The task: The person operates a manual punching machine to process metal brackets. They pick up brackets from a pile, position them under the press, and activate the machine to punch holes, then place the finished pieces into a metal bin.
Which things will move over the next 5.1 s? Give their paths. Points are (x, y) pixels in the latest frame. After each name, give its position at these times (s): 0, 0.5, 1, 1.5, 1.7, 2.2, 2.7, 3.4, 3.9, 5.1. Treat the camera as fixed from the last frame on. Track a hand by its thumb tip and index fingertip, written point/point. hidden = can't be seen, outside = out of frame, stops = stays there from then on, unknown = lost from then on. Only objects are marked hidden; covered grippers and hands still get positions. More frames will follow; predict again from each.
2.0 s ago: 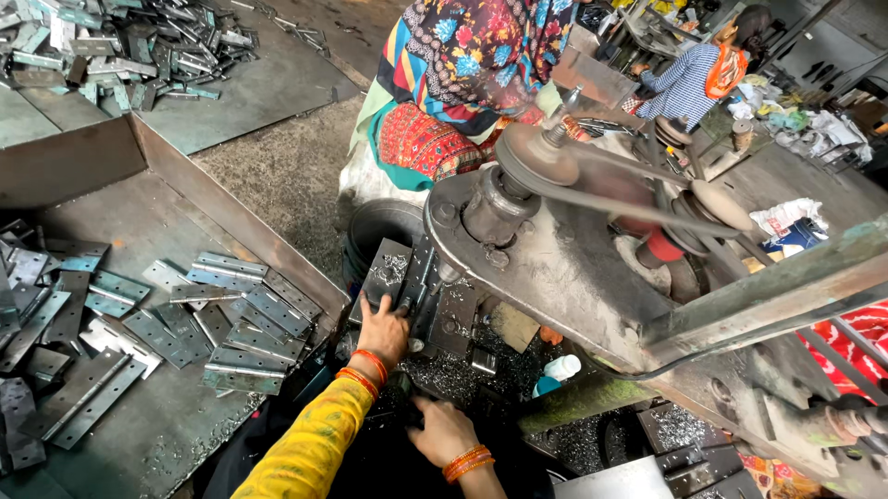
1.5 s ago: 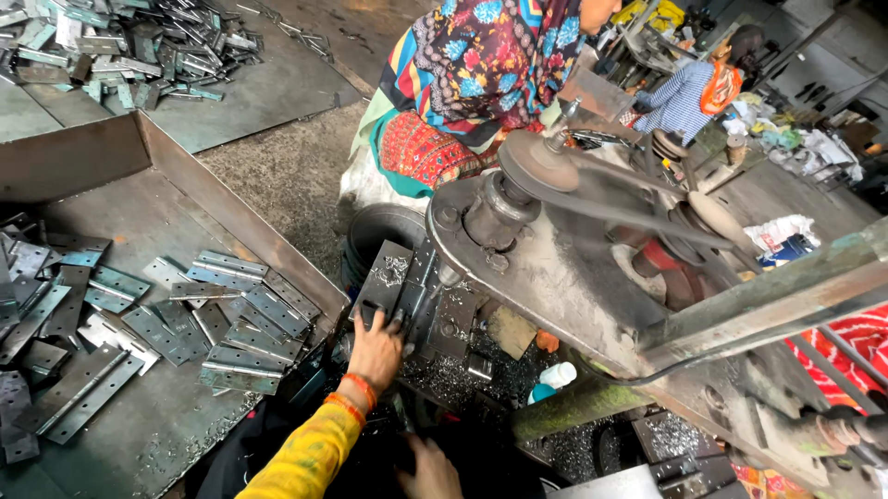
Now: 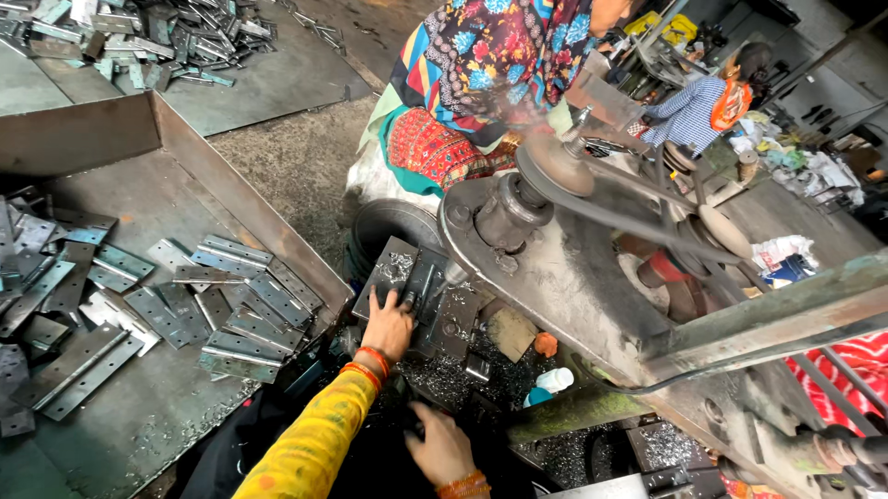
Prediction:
steel hinge bracket: (420, 290) (429, 280) (430, 276) (432, 273) (427, 282) (412, 320) (436, 338) (422, 319) (426, 306) (421, 300)
left hand: (406, 324)/(405, 317) (412, 316)/(410, 310) (416, 309)/(412, 298) (418, 303)/(413, 297) (416, 320)/(410, 315) (385, 363)/(388, 349) (401, 342)/(403, 327) (410, 371)/(410, 336) (415, 344)/(403, 331) (404, 349)/(401, 340)
right hand: (406, 440)/(414, 405) (392, 473)/(399, 439) (404, 448)/(414, 413) (396, 463)/(401, 430) (411, 432)/(419, 401) (403, 429)/(409, 405) (452, 369)/(465, 349) (423, 378)/(423, 344) (399, 477)/(412, 415) (404, 439)/(414, 405)

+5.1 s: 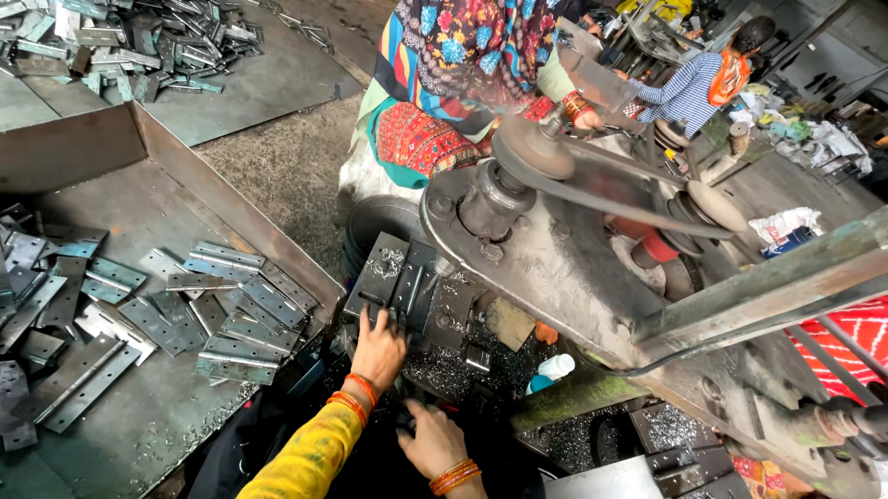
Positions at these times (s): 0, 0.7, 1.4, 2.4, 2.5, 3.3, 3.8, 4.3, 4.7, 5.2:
steel hinge bracket: (412, 295) (411, 289) (414, 287) (415, 278) (415, 273) (415, 267) (417, 265) (309, 348) outside outside
steel hinge bracket: (239, 360) (239, 360) (239, 360) (239, 360) (239, 360) (239, 360) (239, 360) (239, 360) (239, 360) (259, 334)
left hand: (397, 345)/(394, 336) (401, 336)/(397, 314) (400, 337)/(398, 314) (402, 325)/(402, 299) (401, 320)/(399, 298) (403, 310)/(404, 290) (405, 303)/(408, 279) (293, 342)/(311, 333) (223, 377)/(219, 358) (246, 383)/(257, 350)
right hand: (400, 434)/(409, 400) (393, 458)/(398, 417) (386, 475)/(393, 432) (396, 452)/(405, 412) (402, 433)/(410, 402) (399, 438)/(409, 407) (390, 466)/(394, 438) (402, 427)/(410, 398) stops

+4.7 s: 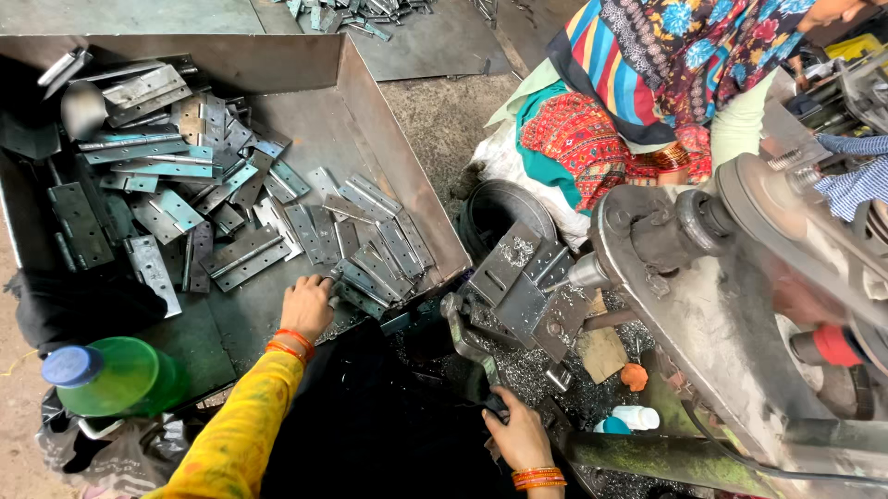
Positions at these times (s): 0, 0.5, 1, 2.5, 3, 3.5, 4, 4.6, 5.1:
steel hinge bracket: (359, 288) (374, 278) (375, 295) (540, 279) (544, 273) (546, 274) (546, 273) (542, 270) (532, 311)
machine lever with black grip: (493, 390) (488, 393) (485, 396) (477, 402) (467, 408) (467, 412) (481, 402) (477, 407) (487, 399)
left hand: (328, 303)/(329, 285) (341, 315)/(358, 290) (356, 285)/(358, 279) (486, 329)/(484, 320) (499, 312)/(496, 303) (510, 303)/(507, 298) (518, 301)/(507, 293) (512, 301)/(507, 294) (479, 347)/(483, 334)
right hand: (484, 412)/(495, 387) (482, 416)/(492, 392) (474, 417)/(484, 392) (469, 422)/(481, 395) (450, 445)/(463, 410) (450, 445)/(462, 412) (474, 424)/(487, 396) (465, 431)/(481, 403) (479, 412)/(489, 390)

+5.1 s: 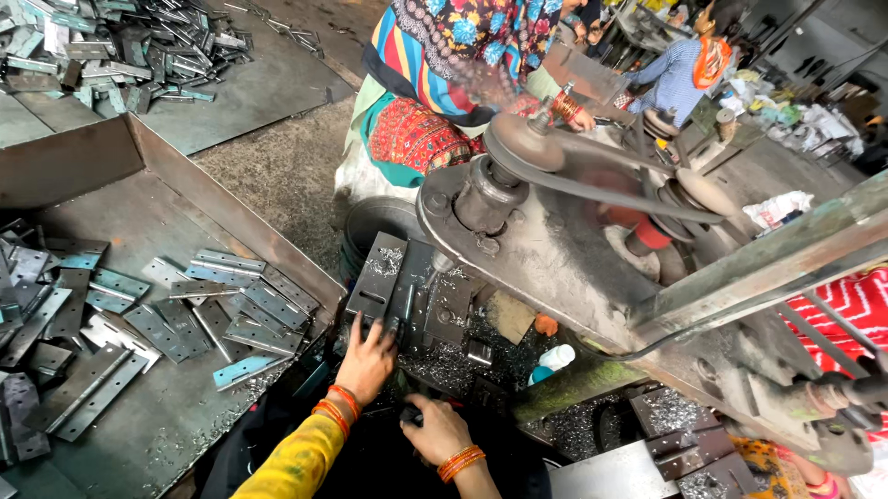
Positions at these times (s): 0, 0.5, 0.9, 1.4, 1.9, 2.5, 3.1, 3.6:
steel hinge bracket: (405, 310) (423, 342) (422, 323) (413, 300) (416, 296) (419, 284) stops
machine lever with black grip: (409, 408) (417, 406) (417, 406) (413, 399) (404, 416) (409, 417) (400, 427) (407, 414)
left hand: (386, 362)/(388, 347) (389, 333)/(388, 325) (395, 317)/(385, 286) (399, 347)/(399, 327) (395, 345)/(395, 325) (401, 323)/(404, 311) (403, 315)/(407, 303) (407, 303)/(407, 294)
right hand: (402, 424)/(409, 398) (444, 364)/(457, 347) (437, 361)/(438, 341) (409, 427)/(421, 387) (399, 462)/(417, 406) (399, 474)/(409, 423) (398, 456)/(392, 431) (406, 453)/(415, 412)

